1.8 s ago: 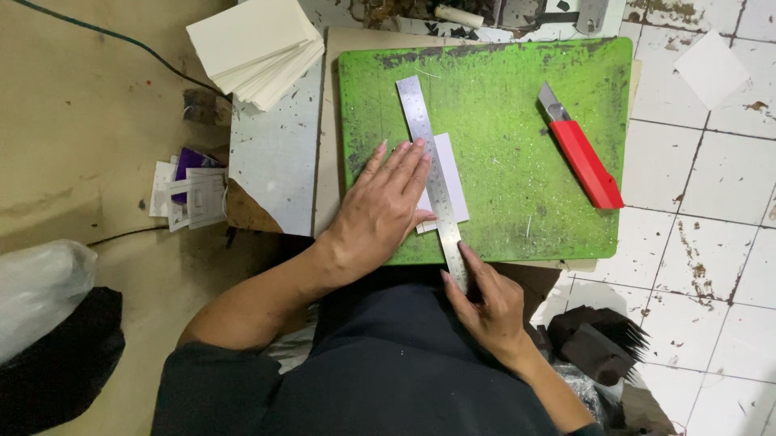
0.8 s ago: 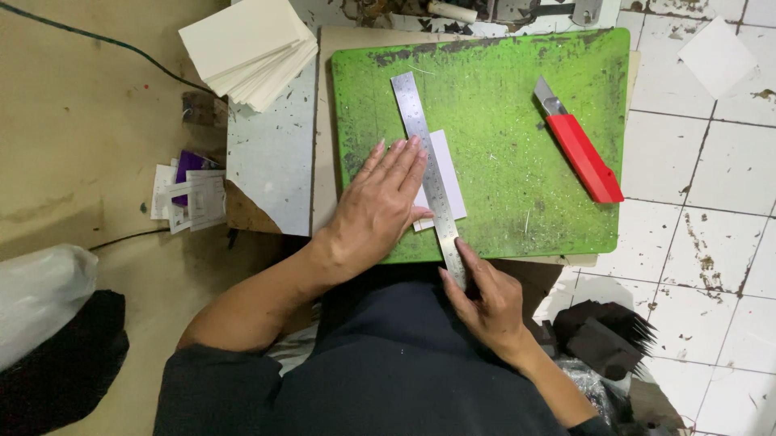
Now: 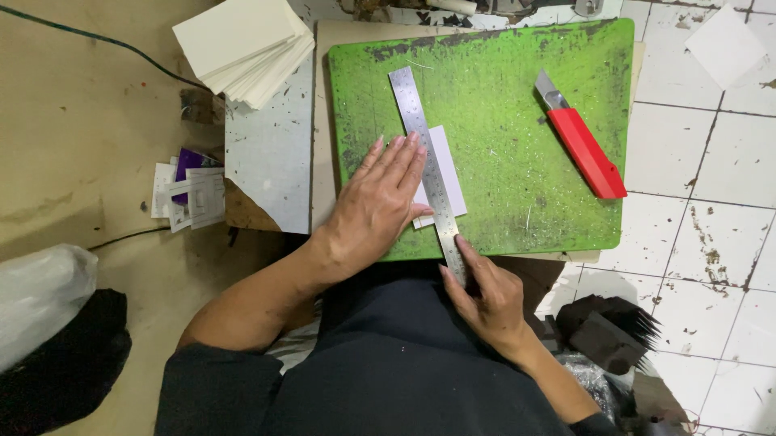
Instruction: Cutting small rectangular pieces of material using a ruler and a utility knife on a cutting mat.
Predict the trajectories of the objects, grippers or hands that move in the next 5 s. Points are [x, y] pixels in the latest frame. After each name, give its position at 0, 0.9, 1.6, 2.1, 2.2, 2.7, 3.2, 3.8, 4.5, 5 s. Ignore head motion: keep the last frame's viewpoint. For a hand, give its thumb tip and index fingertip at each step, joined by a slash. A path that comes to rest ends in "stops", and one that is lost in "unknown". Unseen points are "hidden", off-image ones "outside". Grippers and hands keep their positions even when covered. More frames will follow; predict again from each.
red utility knife: [581, 140] [581, 140] [581, 140] [581, 140] [581, 140] [581, 140] [581, 140] [581, 140] [581, 140] [545, 188]
right hand: [445, 269]/[455, 236] [443, 267]/[454, 236] [443, 268]/[453, 241] [442, 268]/[453, 242] [442, 268]/[453, 242] [442, 268]/[453, 242] [443, 269]/[454, 238] [443, 268]/[453, 237] [543, 198]/[572, 181] [531, 214]/[539, 187]

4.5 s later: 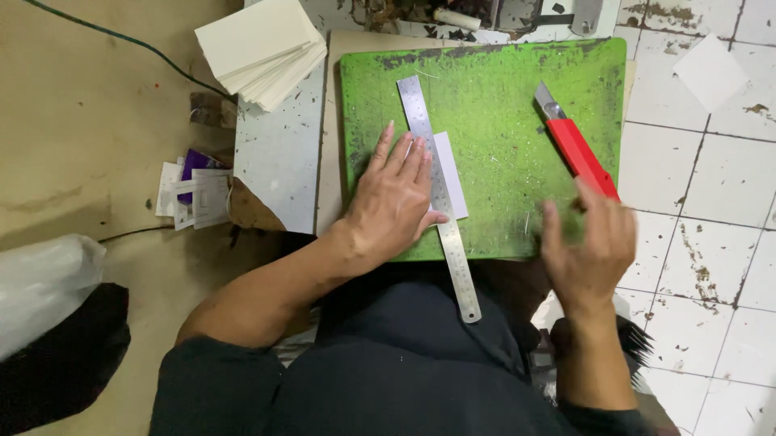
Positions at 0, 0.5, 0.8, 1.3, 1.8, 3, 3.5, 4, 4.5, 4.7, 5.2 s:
red utility knife: [576, 149] [547, 191] [469, 188] [456, 177] [460, 207] [450, 173] [479, 275] [459, 173] [465, 231] [478, 275] [455, 167]
left hand: [451, 221]/[430, 151] [443, 221]/[426, 162] [435, 211]/[424, 161] [419, 188]/[427, 162] [424, 195]/[425, 162] [424, 191]/[425, 161] [441, 223]/[426, 156] [438, 198]/[426, 154] [426, 195]/[426, 156] [442, 227]/[426, 160] [430, 205]/[423, 165]
right hand: [545, 202]/[572, 186] [533, 216]/[540, 191] [481, 240]/[475, 180] [486, 233]/[458, 166] [490, 268]/[467, 208] [477, 231]/[454, 168] [509, 354]/[486, 282] [466, 232]/[468, 169] [488, 298]/[472, 234] [504, 351]/[484, 280] [480, 223]/[459, 159]

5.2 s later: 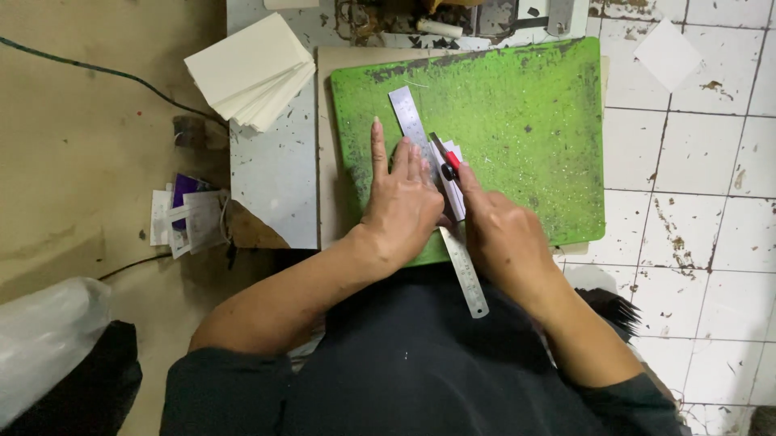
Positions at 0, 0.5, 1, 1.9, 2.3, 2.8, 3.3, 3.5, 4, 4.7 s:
steel ruler: [438, 200] [435, 198] [437, 200] [437, 199] [437, 202] [436, 198] [439, 202] [437, 201] [437, 200] [513, 130]
red utility knife: [458, 168] [476, 245] [477, 192] [485, 266] [458, 166] [473, 238] [465, 177] [451, 167] [497, 249] [523, 170]
left hand: [434, 206]/[425, 168] [443, 216]/[424, 170] [447, 226]/[425, 162] [449, 225]/[425, 163] [446, 216]/[426, 168] [444, 220]/[425, 170] [446, 209]/[428, 164] [435, 203]/[426, 164] [454, 223]/[427, 160] [426, 205]/[419, 182]
right hand: [486, 219]/[462, 160] [508, 307]/[482, 245] [497, 249]/[486, 191] [525, 334]/[494, 266] [485, 223]/[463, 166] [499, 300]/[480, 241] [490, 235]/[474, 175] [463, 217]/[454, 162] [500, 290]/[506, 246] [520, 203]/[542, 174]

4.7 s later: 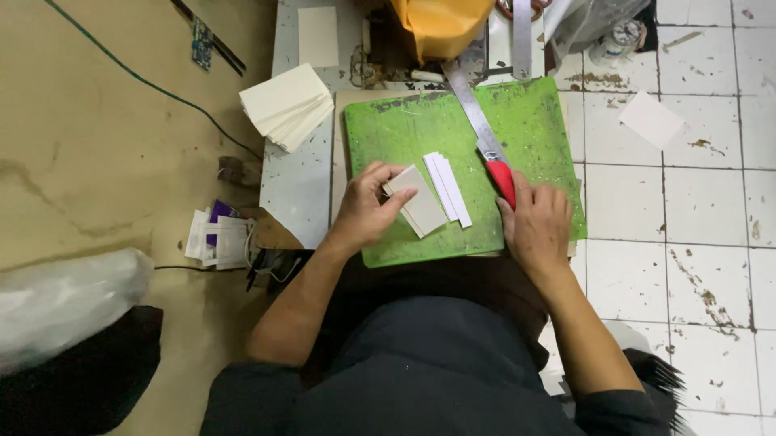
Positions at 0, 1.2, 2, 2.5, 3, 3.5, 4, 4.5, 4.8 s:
red utility knife: [502, 178] [516, 172] stops
narrow stack of white cards: [416, 201] [408, 199] [458, 211] [456, 209] [451, 202] [452, 202] [479, 215] [474, 233] [488, 220]
bunch of white paper strips: [447, 189] [451, 174] [611, 331] hidden hidden hidden hidden hidden hidden
left hand: [415, 194]/[409, 176] [393, 188]/[387, 182] [435, 198]/[430, 190] [433, 193]/[433, 186] [433, 190]/[433, 184] [426, 188]/[427, 185] [451, 208]/[447, 203] [459, 224]/[457, 218] [401, 420]/[477, 418]
right hand: [500, 201]/[515, 174] [468, 204]/[464, 185] [602, 347]/[610, 339] [606, 281]/[630, 270] [458, 226]/[454, 220] [456, 256]/[452, 244] [448, 283]/[433, 276] [474, 256]/[489, 217] [485, 243]/[505, 208]

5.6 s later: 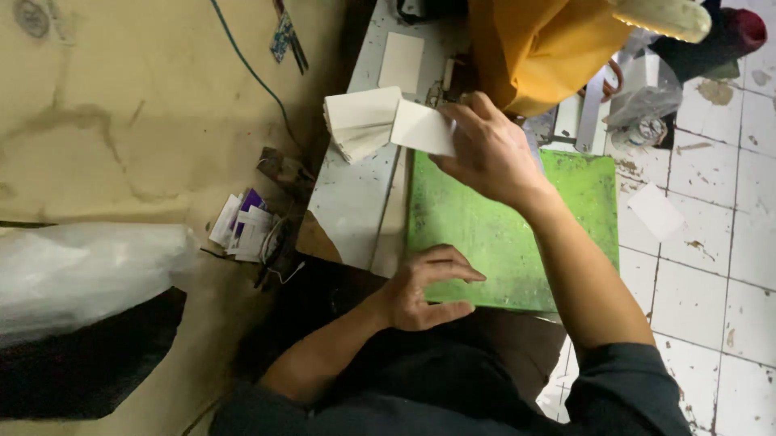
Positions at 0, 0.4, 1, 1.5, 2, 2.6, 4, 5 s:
narrow stack of white cards: [424, 128] [367, 87] [507, 220] [537, 252] [559, 268] [543, 259] [486, 261] [482, 264]
wide stack of white cards: [401, 63] [401, 63] [410, 63] [410, 63] [433, 25] [488, 226] [487, 259] [483, 261]
left hand: [474, 314]/[482, 281] [465, 293]/[466, 266] [410, 58]/[405, 49] [426, 77]/[392, 44] [443, 29]/[429, 12] [498, 221]/[493, 227] [455, 265]/[458, 234] [452, 266]/[452, 238]
right hand: [439, 167]/[440, 111] [377, 117]/[375, 75] [499, 247]/[528, 217] [524, 278]/[558, 246] [538, 291]/[574, 264] [515, 282]/[545, 249] [516, 281]/[524, 248] [513, 287]/[514, 255]

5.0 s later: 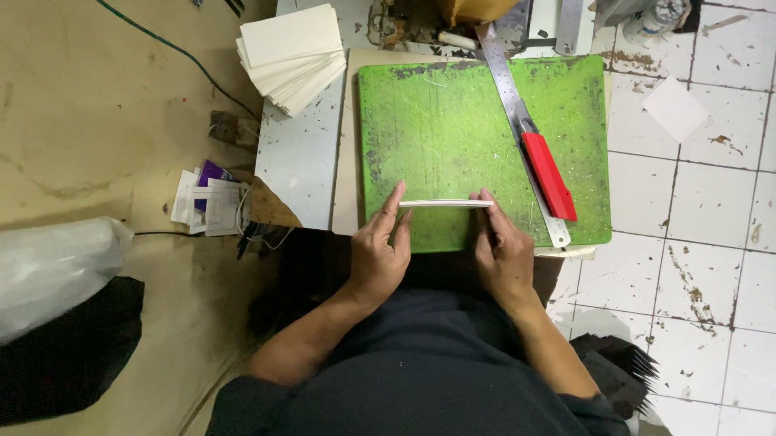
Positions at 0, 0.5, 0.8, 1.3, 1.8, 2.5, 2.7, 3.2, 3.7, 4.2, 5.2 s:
steel ruler: [523, 133] [523, 133] [523, 133] [523, 133] [523, 133] [523, 133] [523, 133] [516, 138] [528, 179] [468, 193] [460, 198]
red utility knife: [546, 168] [546, 168] [546, 168] [546, 168] [546, 168] [543, 164] [554, 145] [570, 150] stops
narrow stack of white cards: [445, 206] [453, 206] [466, 205] [467, 208] [460, 218] [441, 210] [434, 204] [426, 186] [429, 172] [427, 168] [423, 173]
wide stack of white cards: [445, 202] [453, 203] [467, 203] [468, 205] [451, 213] [432, 207] [425, 203] [417, 188] [421, 173] [423, 168] [421, 174]
left hand: [409, 215]/[403, 184] [438, 222]/[433, 172] [458, 202]/[449, 209] [465, 213]/[452, 216] [472, 218]/[464, 215] [444, 191]/[440, 191] [431, 192]/[427, 188] [424, 180]/[418, 169] [424, 178]/[417, 156] [428, 174]/[418, 150] [433, 175]/[420, 153]
right hand: [486, 225]/[482, 190] [483, 219]/[483, 188] [485, 223]/[484, 190] [514, 223]/[510, 184] [458, 236]/[478, 202] [532, 193]/[564, 149] [554, 176]/[553, 144] [524, 239]/[534, 216] [529, 283]/[559, 240] [490, 298]/[491, 263] [482, 296]/[485, 261]

